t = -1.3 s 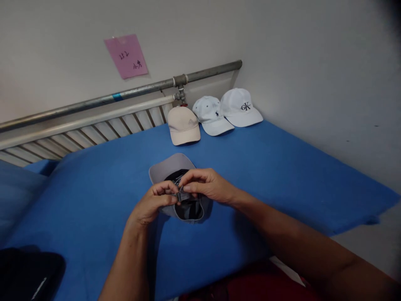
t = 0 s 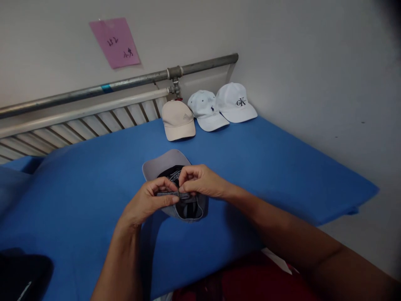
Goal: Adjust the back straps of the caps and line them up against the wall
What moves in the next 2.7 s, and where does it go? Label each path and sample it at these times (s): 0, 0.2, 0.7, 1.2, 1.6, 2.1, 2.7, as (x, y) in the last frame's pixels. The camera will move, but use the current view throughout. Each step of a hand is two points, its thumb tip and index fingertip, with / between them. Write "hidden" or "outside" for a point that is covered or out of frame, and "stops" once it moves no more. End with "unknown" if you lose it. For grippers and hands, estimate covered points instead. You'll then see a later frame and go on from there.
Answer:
left hand: (178, 197)/(176, 192) (178, 196)/(175, 190) (174, 191)/(171, 185) (170, 188)/(168, 187) (175, 189)/(169, 194) (164, 192)/(160, 195) (169, 197)/(170, 197)
right hand: (180, 189)/(182, 186) (178, 188)/(181, 184) (178, 196)/(172, 186) (181, 192)/(176, 186) (179, 196)/(174, 191) (182, 196)/(177, 191) (188, 194)/(174, 187)

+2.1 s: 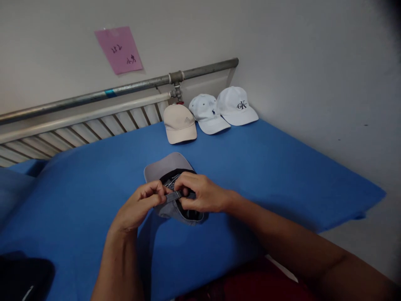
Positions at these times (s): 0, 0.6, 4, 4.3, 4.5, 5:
gray baseball cap with Always lettering: (176, 187) (176, 188) (177, 213) (177, 213) (175, 214) (186, 197)
left hand: (165, 196)/(161, 200) (170, 202)/(171, 201) unknown
right hand: (182, 200)/(178, 195) (189, 199)/(175, 191) (186, 168)/(180, 170) (185, 168)/(179, 170) (184, 170)/(178, 169) (196, 157)/(190, 154)

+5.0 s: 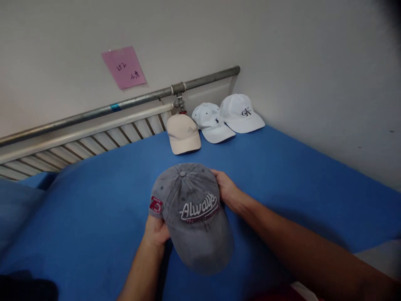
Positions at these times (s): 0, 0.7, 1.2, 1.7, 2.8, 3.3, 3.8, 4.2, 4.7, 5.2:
gray baseball cap with Always lettering: (192, 215) (196, 213) (187, 216) (189, 218) (184, 215) (162, 207) (150, 210) (154, 210) (138, 160) (154, 145)
left hand: (167, 196)/(176, 195) (160, 197)/(165, 191) (153, 196)/(158, 188) (147, 196)/(151, 190) (144, 193)/(144, 190) (120, 197)/(116, 193) (106, 200)/(106, 193) (108, 200)/(109, 198) (121, 195)/(143, 183) (144, 183)/(163, 178)
right hand: (201, 170)/(195, 167) (202, 168)/(198, 168) (197, 171)/(192, 172) (209, 185)/(191, 185) (204, 166)/(194, 170) (193, 185)/(189, 189) (188, 216)/(182, 206) (185, 215)/(180, 202) (152, 163)/(155, 155) (159, 151)/(164, 149)

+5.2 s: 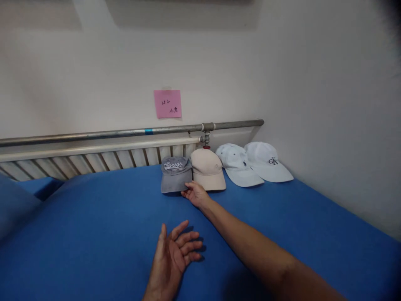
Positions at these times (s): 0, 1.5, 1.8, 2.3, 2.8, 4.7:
left hand: (168, 223)/(189, 221) (187, 229)/(197, 230) (186, 229)/(198, 231) (172, 236)/(176, 235) outside (164, 227)/(169, 231)
right hand: (183, 183)/(188, 182) (180, 205)/(178, 197) (184, 202)/(183, 195) (199, 254)/(195, 248) (210, 276)/(204, 268) (234, 277)/(220, 270)

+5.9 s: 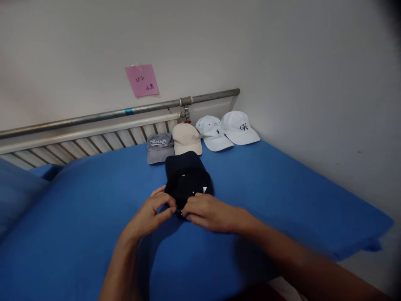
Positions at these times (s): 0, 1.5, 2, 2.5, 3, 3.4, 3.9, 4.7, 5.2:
left hand: (175, 209)/(179, 212) (182, 205)/(183, 204) (176, 200)/(179, 198) (170, 200)/(172, 194) (171, 199)/(173, 197) (173, 202)/(173, 198) (174, 201)/(173, 198) (178, 201)/(177, 199) (179, 200)/(178, 199)
right hand: (190, 216)/(183, 220) (184, 202)/(182, 199) (208, 244)/(193, 247) (187, 213)/(185, 216) (186, 197)/(186, 201) (187, 200)/(188, 204) (187, 200)/(186, 203) (184, 204)/(183, 206) (187, 204)/(186, 200)

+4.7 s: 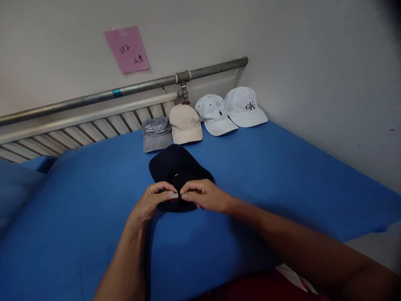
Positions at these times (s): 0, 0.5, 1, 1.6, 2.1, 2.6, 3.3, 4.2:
left hand: (176, 194)/(175, 191) (177, 193)/(176, 190) (178, 193)/(177, 191) (178, 196)/(176, 193) (180, 195)/(178, 193) (182, 197)/(180, 193) (158, 183)/(166, 196) (170, 202)/(166, 210)
right hand: (183, 196)/(181, 199) (186, 197)/(184, 193) (186, 198)/(183, 193) (186, 198)/(184, 192) (188, 201)/(183, 196) (189, 201)/(183, 195) (184, 199)/(186, 194) (181, 209)/(174, 199)

